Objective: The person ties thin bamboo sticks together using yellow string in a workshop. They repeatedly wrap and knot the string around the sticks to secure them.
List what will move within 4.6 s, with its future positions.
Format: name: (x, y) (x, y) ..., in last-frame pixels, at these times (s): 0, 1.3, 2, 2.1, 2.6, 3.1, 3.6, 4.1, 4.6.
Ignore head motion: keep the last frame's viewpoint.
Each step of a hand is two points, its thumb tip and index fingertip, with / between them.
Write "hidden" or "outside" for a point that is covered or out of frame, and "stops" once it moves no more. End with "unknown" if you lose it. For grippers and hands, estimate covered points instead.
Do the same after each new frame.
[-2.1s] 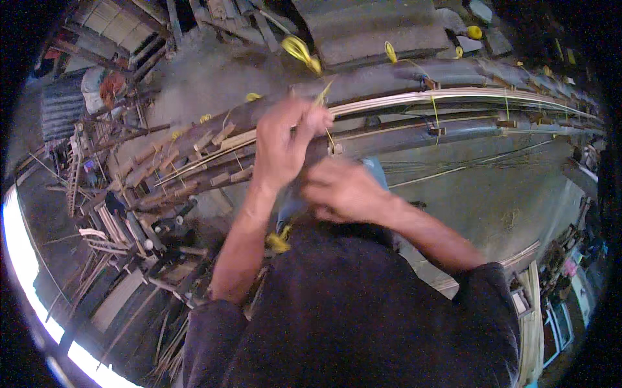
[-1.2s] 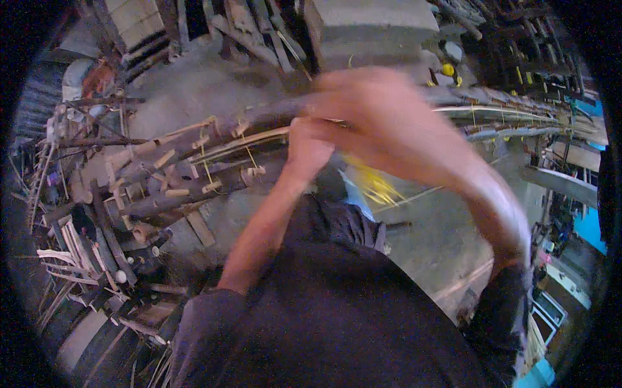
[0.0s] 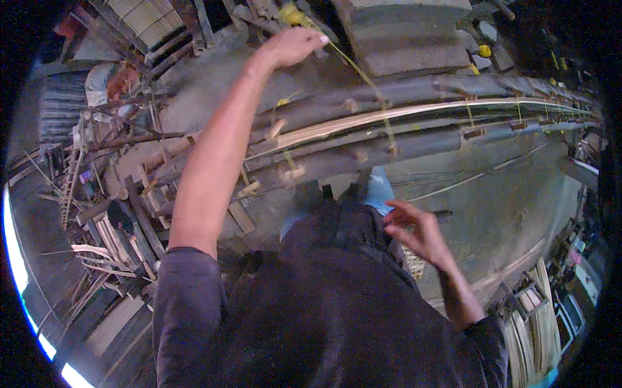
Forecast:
yellow string bundle: (292, 15) (397, 76) hidden hidden hidden hidden hidden hidden hidden
yellow string bundle: hidden (248, 58) (340, 78) (340, 78) hidden hidden hidden hidden hidden
yellow string bundle: (283, 102) (276, 209) (237, 214) (237, 214) hidden hidden hidden hidden hidden
yellow string bundle: hidden hidden hidden hidden (122, 114) (192, 84) (250, 70) hidden hidden
yellow string bundle: hidden hidden hidden hidden hidden (216, 206) (237, 237) hidden hidden
left hand: (326, 41)/(317, 42) (275, 82)/(277, 98) (221, 106)/(227, 100) (226, 151)/(229, 142) (259, 151)/(256, 150) (247, 158)/(248, 152) (217, 60)/(226, 65) (301, 39)/(299, 30) (500, 177)/(503, 168)
right hand: (389, 229)/(386, 205) (281, 220)/(287, 215) (349, 187)/(349, 179) (292, 231)/(291, 214) (135, 108)/(156, 97) (219, 161)/(228, 158) (235, 226)/(233, 221) (388, 245)/(409, 232) (416, 182)/(412, 185)

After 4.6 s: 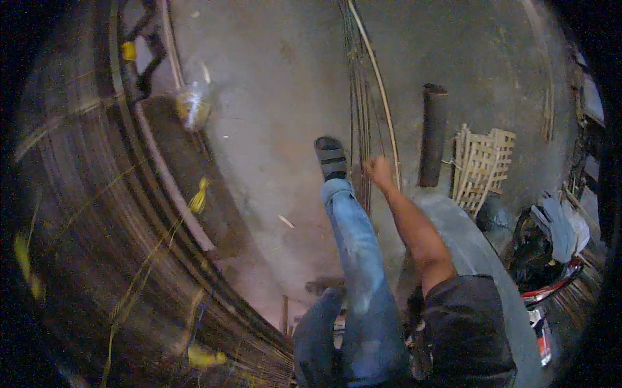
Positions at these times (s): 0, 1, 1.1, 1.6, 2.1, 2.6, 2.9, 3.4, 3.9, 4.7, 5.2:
long thin bamboo strip: (377, 78) hidden hidden hidden (87, 44) (87, 44) (87, 44) (87, 44) (87, 44) hidden hidden
left hand: outside outside/(330, 377) outside/(355, 383) outside outside outside unknown
right hand: (364, 165)/(368, 168) (571, 295)/(566, 273) unknown

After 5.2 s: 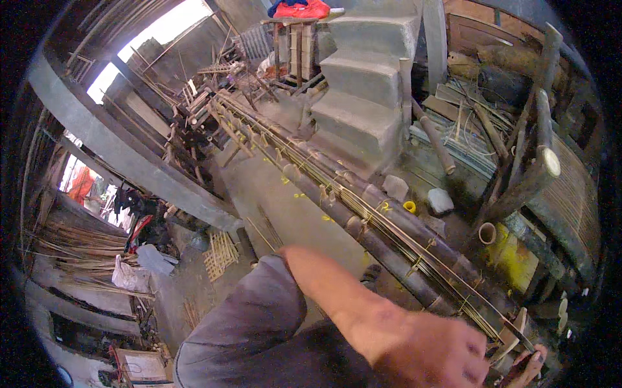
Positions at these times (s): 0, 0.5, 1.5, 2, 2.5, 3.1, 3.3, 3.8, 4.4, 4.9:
long thin bamboo strip: (350, 196) (371, 217) (370, 217) (377, 215) (352, 189) (389, 212) (381, 221) (383, 230) (385, 233) (389, 223)
yellow string bundle: hidden hidden hidden hidden hidden hidden hidden (432, 324) (492, 247) (502, 256)
left hand: outside (445, 274)/(432, 274) (448, 270)/(438, 269) (453, 272)/(443, 270) (455, 289)/(467, 277) (446, 259)/(447, 256) (451, 279)/(451, 275) (452, 291)/(457, 289) (459, 299)/(460, 294) (492, 258)/(485, 259)
right hand: (541, 355)/(538, 343) (504, 363)/(495, 367) (525, 292)/(502, 297) (562, 313)/(541, 316) (553, 332)/(550, 323) (508, 333)/(511, 323) (437, 371)/(438, 367) (437, 330)/(434, 327) (486, 268)/(481, 272) (408, 325)/(411, 323)

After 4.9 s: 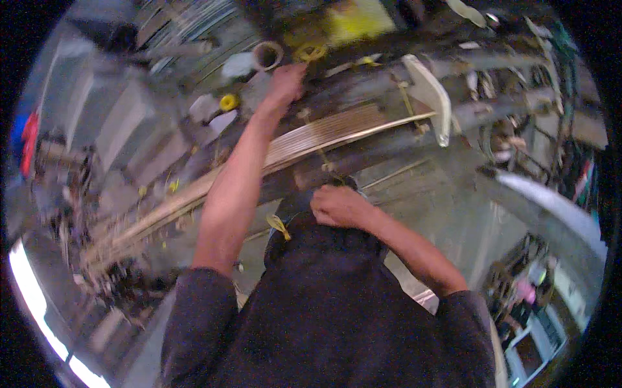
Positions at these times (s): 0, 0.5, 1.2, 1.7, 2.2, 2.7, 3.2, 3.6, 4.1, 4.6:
long thin bamboo strip: (190, 202) (257, 172) (245, 183) (178, 213) (178, 213) (183, 202) (165, 217) (165, 217) (143, 228) (143, 229)
yellow string bundle: (310, 51) hidden hidden hidden hidden hidden (279, 249) hidden hidden hidden
yellow string bundle: (278, 226) hidden hidden hidden hidden (192, 126) (225, 126) (203, 126) (220, 120) (239, 114)
yellow string bundle: hidden hidden (411, 153) (373, 28) hidden hidden hidden hidden hidden hidden
yellow string bundle: hidden (375, 63) (392, 147) (397, 204) hidden hidden hidden (308, 202) stops
yellow string bundle: hidden hidden hidden hidden hidden hidden hidden hidden (117, 229) (136, 197)
left hand: (301, 69)/(299, 75) (403, 128)/(396, 126) (396, 126)/(391, 127) (359, 38)/(356, 51) (212, 102)/(214, 94) (243, 174)/(242, 172) (214, 143)/(223, 149) (181, 122)/(185, 122) (188, 202)/(186, 199) (161, 202)/(172, 199)
right hand: (321, 213)/(322, 206) (405, 170)/(405, 163) (397, 106)/(385, 96) (387, 196)/(376, 187) (266, 231)/(263, 220) (184, 137)/(195, 125) (247, 239)/(252, 234) (253, 268)/(239, 239) (113, 188)/(129, 175) (201, 245)/(209, 243)

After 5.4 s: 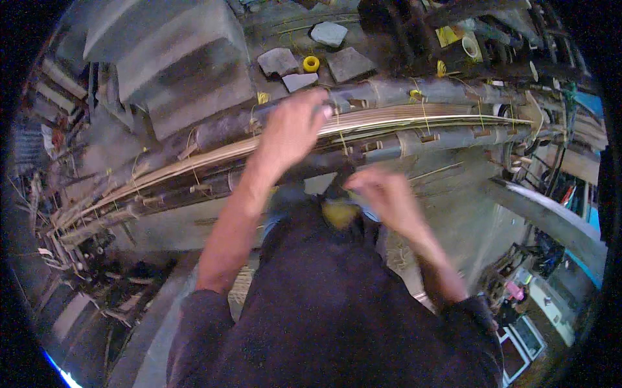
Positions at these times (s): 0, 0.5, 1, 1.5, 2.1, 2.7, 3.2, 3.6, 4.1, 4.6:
long thin bamboo strip: (248, 153) (263, 140) (271, 146) (271, 146) (236, 143) (248, 147) (248, 147) (248, 147) (207, 150) (182, 169)
yellow string bundle: (339, 213) (320, 121) (303, 54) hidden hidden hidden hidden hidden hidden hidden
yellow string bundle: hidden hidden hidden (261, 192) (157, 130) (220, 76) (265, 90) hidden hidden hidden
yellow string bundle: hidden hidden hidden hidden hidden hidden hidden (200, 221) (157, 124) (217, 92)
left hand: (330, 110)/(326, 98) (333, 131)/(323, 132) (317, 58)/(321, 72) (284, 127)/(279, 119) (256, 145)/(254, 142) (249, 91)/(253, 108) (225, 148)/(224, 136) (171, 153)/(173, 143) (204, 157)/(203, 156) (190, 104)/(194, 115)
right hand: (354, 185)/(350, 179) (314, 68)/(320, 84) (321, 196)/(324, 189) (325, 237)/(326, 222) (182, 116)/(181, 109) (244, 219)/(252, 215) (239, 213)/(244, 205) (211, 223)/(213, 218) (177, 102)/(189, 107) (204, 187)/(193, 175)

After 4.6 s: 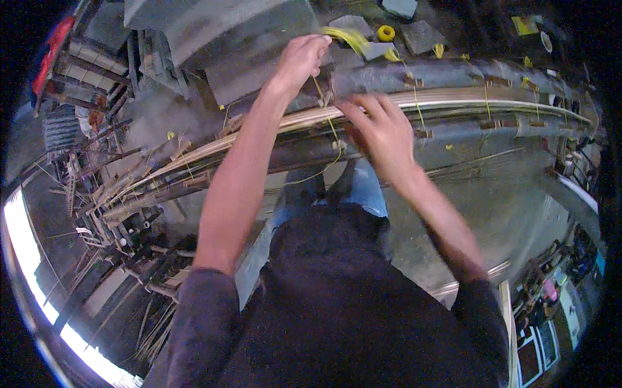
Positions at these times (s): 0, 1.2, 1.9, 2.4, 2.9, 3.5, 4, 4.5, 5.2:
long thin bamboo strip: (321, 116) (264, 125) (287, 123) (287, 123) (287, 123) (305, 107) (346, 92) (344, 111) (344, 111)
yellow string bundle: (348, 41) (248, 223) (294, 172) (294, 172) hidden hidden hidden hidden hidden
yellow string bundle: hidden (231, 90) (272, 82) (272, 82) (272, 82) hidden hidden hidden hidden
yellow string bundle: hidden hidden hidden hidden hidden (156, 217) (177, 121) (170, 133) hidden
yellow string bundle: hidden hidden hidden hidden hidden hidden (230, 95) (154, 248) hidden
left hand: (324, 45)/(326, 59) (241, 140)/(242, 136) (218, 143)/(233, 144) (216, 174)/(215, 173) (144, 174)/(143, 161) (201, 158)/(198, 147) (201, 152)/(201, 149) (160, 164)/(173, 165) (125, 242)/(123, 230)
right hand: (348, 141)/(339, 124) (223, 164)/(233, 166) (294, 212)/(296, 199) (310, 204)/(311, 198) (230, 164)/(242, 163) (147, 194)/(157, 189) (225, 79)/(234, 75) (160, 247)/(169, 244) (165, 248)/(163, 233)

